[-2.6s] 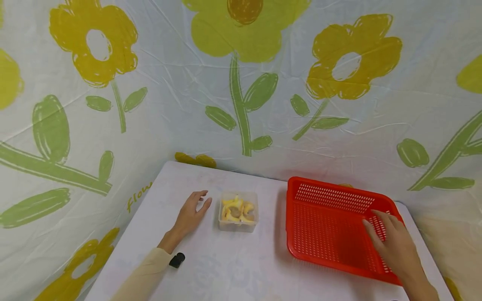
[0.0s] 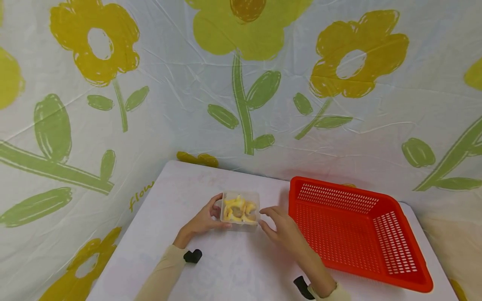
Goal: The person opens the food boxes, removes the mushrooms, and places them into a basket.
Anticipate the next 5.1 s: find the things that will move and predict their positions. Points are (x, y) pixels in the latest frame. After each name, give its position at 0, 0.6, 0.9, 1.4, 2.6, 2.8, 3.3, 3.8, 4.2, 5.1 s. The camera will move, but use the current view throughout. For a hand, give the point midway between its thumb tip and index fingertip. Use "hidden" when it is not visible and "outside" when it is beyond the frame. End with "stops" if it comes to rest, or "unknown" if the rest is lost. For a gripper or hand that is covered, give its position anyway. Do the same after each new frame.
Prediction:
left hand: (235, 209) (235, 209) (235, 209) (234, 209) (235, 210) (235, 209) (235, 209) (235, 209) (233, 207) (230, 198)
right hand: (267, 219) (251, 228) (248, 229) (245, 222) (245, 222) (245, 221) (245, 220) (248, 218) (264, 210) (266, 201)

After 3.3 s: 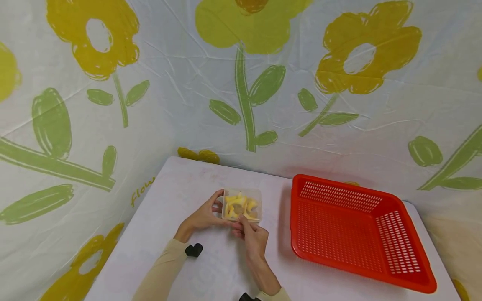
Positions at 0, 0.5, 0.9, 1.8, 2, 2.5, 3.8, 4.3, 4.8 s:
left hand: (236, 206) (236, 206) (235, 204) (231, 195) stops
right hand: (247, 217) (249, 215) (266, 207) (268, 198) (268, 196) (268, 189) (271, 164) (270, 170) (269, 175)

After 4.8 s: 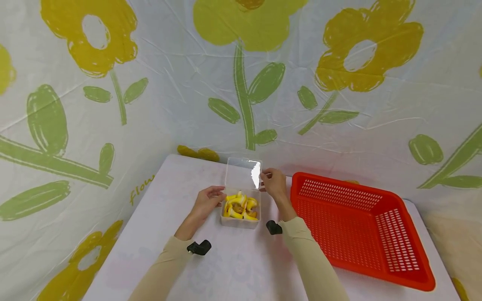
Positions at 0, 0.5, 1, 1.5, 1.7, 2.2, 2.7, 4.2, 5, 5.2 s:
yellow mushroom with thin stem: (239, 199) (239, 199) (239, 199) (238, 200) (238, 200) (243, 197) (260, 194) (320, 213) (319, 219) (323, 218)
right hand: (269, 174) (268, 179) (252, 190) (247, 200) (247, 202) (251, 199) (267, 195) (328, 210) (324, 208) (321, 204)

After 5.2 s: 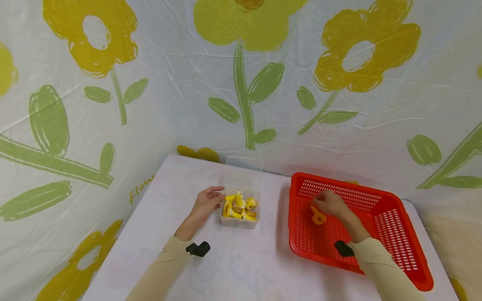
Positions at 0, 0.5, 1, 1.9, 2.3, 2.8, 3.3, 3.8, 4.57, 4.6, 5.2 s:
yellow mushroom with curved stem: (233, 213) (233, 213) (233, 213) (233, 213) (229, 210) (230, 207) (240, 201) (269, 198) (311, 202) (312, 203) (327, 228)
right hand: (320, 203) (309, 193) (285, 190) (241, 205) (234, 209) (234, 206) (251, 200) (278, 198) (320, 204) (321, 204) (336, 229)

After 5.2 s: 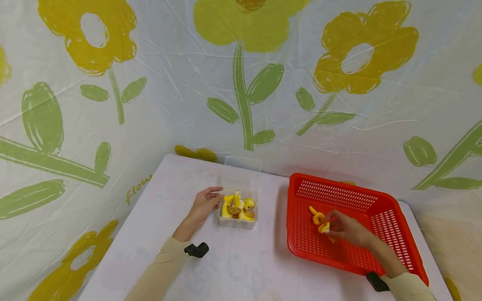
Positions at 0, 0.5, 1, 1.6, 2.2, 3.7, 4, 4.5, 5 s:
yellow mushroom with curved stem: (325, 229) (326, 243) stops
right hand: (334, 229) (333, 239) (336, 234) (326, 214) (307, 200) (251, 205) stops

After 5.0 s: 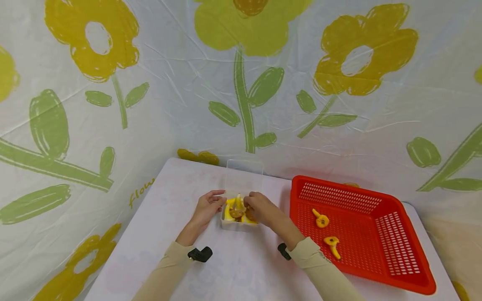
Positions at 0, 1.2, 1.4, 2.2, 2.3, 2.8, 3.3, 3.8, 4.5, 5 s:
pale yellow trumpet-shaped mushroom: (249, 206) (251, 203) (254, 204) (282, 199) (287, 198) (313, 201) (336, 212) (340, 227) (336, 225) (336, 225)
right hand: (253, 210) (260, 203) (265, 208) (295, 203) (300, 203) (325, 208) (349, 218) (355, 230) (350, 225) (338, 215)

